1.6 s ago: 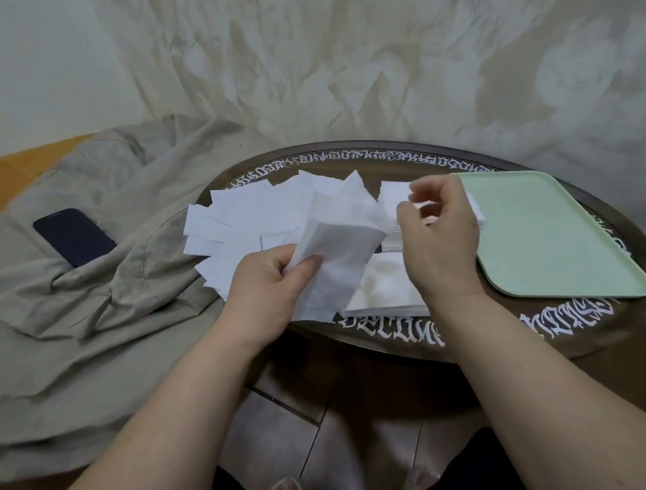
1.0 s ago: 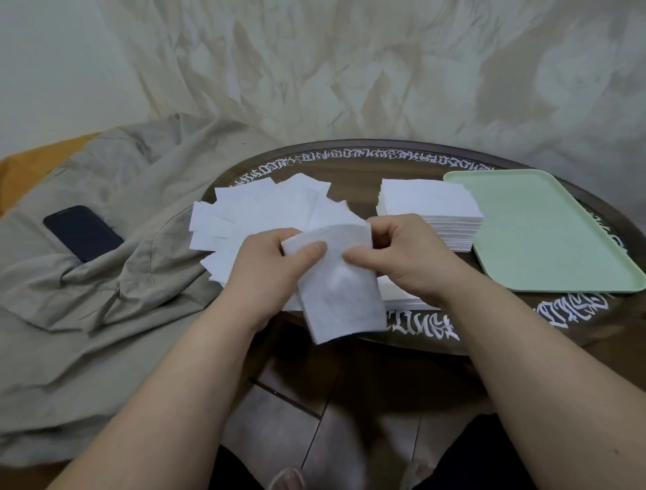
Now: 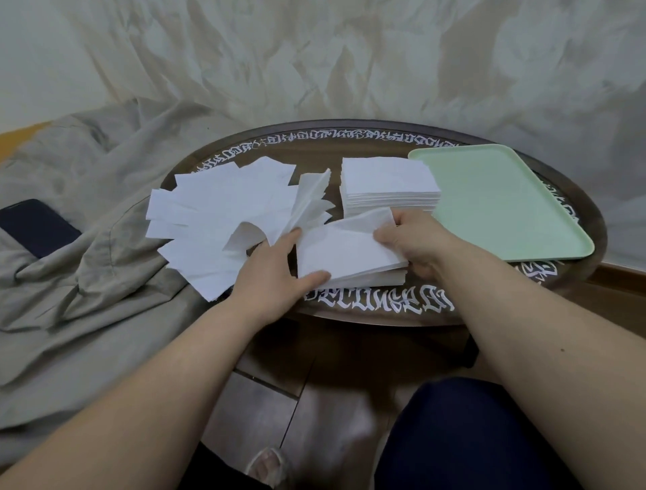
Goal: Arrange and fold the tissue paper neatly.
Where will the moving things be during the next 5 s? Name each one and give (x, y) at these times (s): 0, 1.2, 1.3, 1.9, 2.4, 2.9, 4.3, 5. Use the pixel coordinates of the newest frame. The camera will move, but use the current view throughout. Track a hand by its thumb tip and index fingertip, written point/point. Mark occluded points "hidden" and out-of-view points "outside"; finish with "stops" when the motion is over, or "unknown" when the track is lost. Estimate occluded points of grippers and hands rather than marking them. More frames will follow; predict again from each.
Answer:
white folded tissues: (301, 207) (298, 217) (298, 217) (281, 211) (303, 234) (285, 244) (299, 245) (287, 242)
left hand: (326, 272)/(298, 230) (323, 273)/(298, 233) (324, 272)/(301, 235) (254, 210)/(252, 167) (246, 188)/(235, 179) (270, 225)/(286, 225) (284, 228)/(300, 223) (269, 225)/(282, 221)
right hand: (376, 237)/(366, 227) (382, 272)/(386, 267) (375, 276)/(384, 271) (283, 198)/(293, 211) (308, 222)/(304, 204) (291, 227)/(297, 182) (302, 211)/(309, 213) (316, 205)/(318, 202)

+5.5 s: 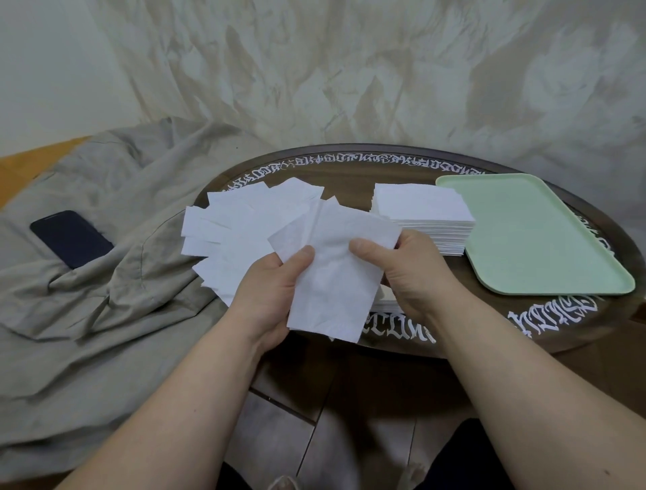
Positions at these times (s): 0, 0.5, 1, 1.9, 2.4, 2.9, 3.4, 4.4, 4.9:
white folded tissues: (334, 269) (349, 260) (345, 284) (338, 277) (399, 248) (391, 269) (393, 276) (363, 273) (363, 273)
left hand: (311, 247)/(324, 243) (300, 244)/(315, 242) (304, 242)/(332, 247) (305, 241)/(331, 238) (339, 254)/(336, 252) (339, 278)/(336, 273) (354, 303)/(339, 282) (258, 262)/(243, 246) (231, 283)/(231, 277)
right hand: (349, 243)/(349, 231) (377, 231)/(376, 217) (348, 257)/(341, 251) (331, 240)/(350, 220) (420, 243)/(419, 228) (429, 283)/(425, 247) (430, 286)/(438, 278) (343, 274)/(345, 253) (271, 310)/(274, 295)

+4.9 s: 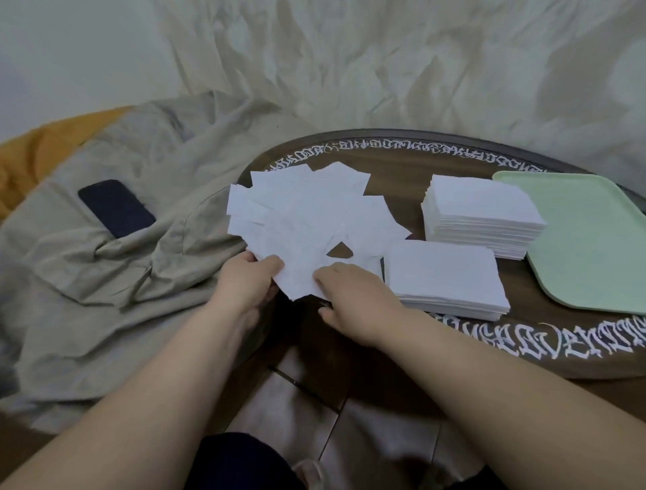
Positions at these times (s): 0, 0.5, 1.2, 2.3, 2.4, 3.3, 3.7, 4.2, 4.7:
white folded tissues: (293, 265) (270, 262) (269, 259) (364, 241) (371, 243) (398, 261) (411, 253) (398, 280) (430, 237)
left hand: (278, 268)/(279, 261) (253, 259)/(258, 255) (273, 232)/(271, 243) (341, 210)/(357, 209) (344, 217)/(356, 213) (382, 220)/(390, 220) (357, 205)/(365, 200) (388, 267)/(397, 273) (398, 178)/(398, 189)
right hand: (319, 300)/(322, 284) (337, 246)/(338, 262) (280, 253)/(267, 254) (387, 253)/(389, 258) (407, 257)/(407, 259) (437, 241)/(454, 245) (462, 242)/(459, 229) (433, 262)/(419, 245) (437, 224)/(436, 214)

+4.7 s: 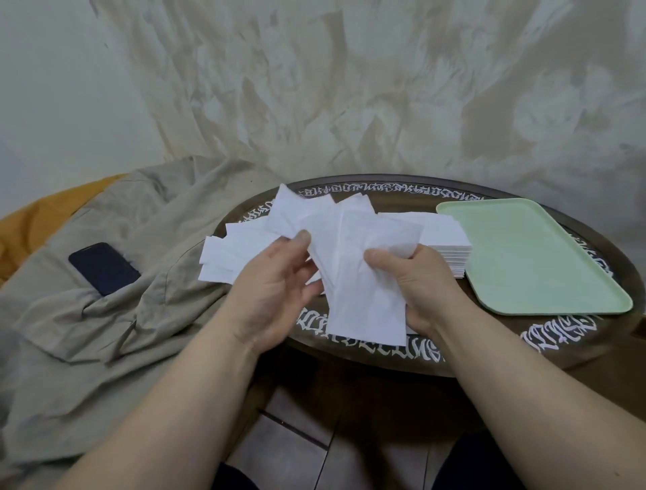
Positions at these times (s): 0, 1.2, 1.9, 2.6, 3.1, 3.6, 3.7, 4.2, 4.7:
white folded tissues: (355, 268) (327, 284) (336, 294) (336, 294) (326, 298) (334, 288) (338, 290) (338, 291) (330, 298)
left hand: (315, 226)/(325, 232) (302, 258)/(323, 262) (313, 270)/(331, 272) (317, 264)/(332, 274) (321, 267)/(328, 289) (317, 269)/(332, 276) (321, 270)/(335, 275) (327, 267)/(343, 277) (328, 277)/(338, 295)
right hand: (363, 256)/(362, 248) (338, 261)/(338, 267) (334, 266)/(329, 270) (333, 261)/(331, 269) (328, 269)/(335, 266) (346, 261)/(351, 268) (344, 265)/(349, 270) (344, 264)/(347, 268) (335, 268)/(326, 256)

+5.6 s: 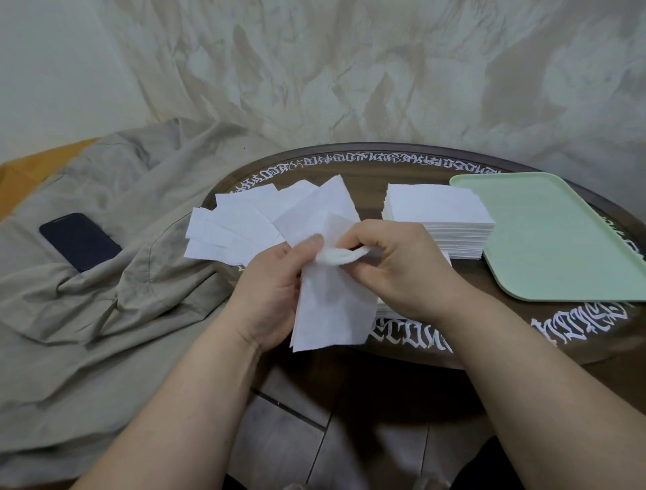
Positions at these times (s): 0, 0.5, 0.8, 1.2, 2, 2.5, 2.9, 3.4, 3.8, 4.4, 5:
white folded tissues: (331, 271) (343, 268) (347, 269) (349, 271) (363, 246) (359, 279) (358, 279) (361, 276) (354, 276) (370, 238) (420, 276)
left hand: (323, 241)/(343, 248) (328, 245)/(346, 237) (329, 249)/(348, 244) (338, 255)/(352, 248) (303, 232)/(330, 244) (337, 242)/(350, 242) (317, 237)/(334, 237) (312, 234)/(341, 240) (325, 235)/(348, 234) (315, 215)/(318, 217) (357, 282)/(347, 282)
right hand: (341, 257)/(334, 256) (348, 240)/(354, 249) (348, 238)/(357, 248) (349, 238)/(359, 250) (375, 217)/(382, 208) (355, 237)/(358, 236) (356, 235)/(358, 236) (358, 233)/(359, 232) (352, 223)/(356, 202) (393, 265)/(386, 252) (447, 267)/(444, 240)

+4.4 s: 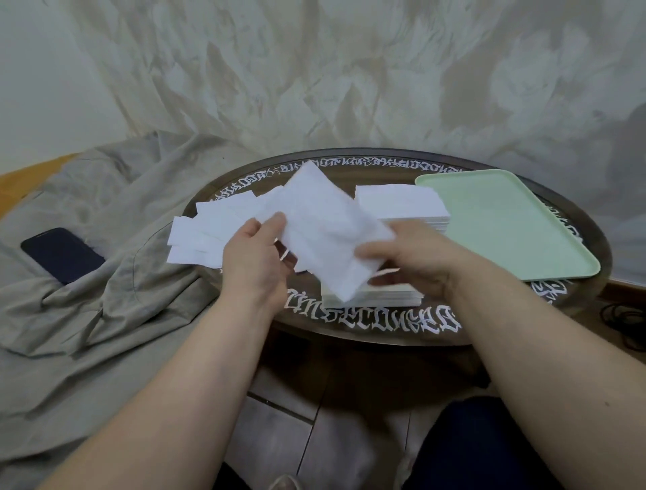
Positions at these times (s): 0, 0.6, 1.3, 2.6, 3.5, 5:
white folded tissues: (325, 230) (373, 264) (371, 265) (376, 256) stops
bunch of loose white tissues: hidden hidden (274, 242) (274, 242) (274, 242) (228, 211)
left hand: (284, 215)/(285, 217) (328, 275)/(320, 276) (338, 302)/(325, 281) (347, 262)/(348, 243) (260, 271)/(250, 242) (228, 209)/(240, 218)
right hand: (355, 256)/(351, 246) (408, 257)/(405, 234) (407, 285)/(425, 283) (390, 272)/(386, 242) (289, 259)/(302, 244) (229, 244)/(223, 220)

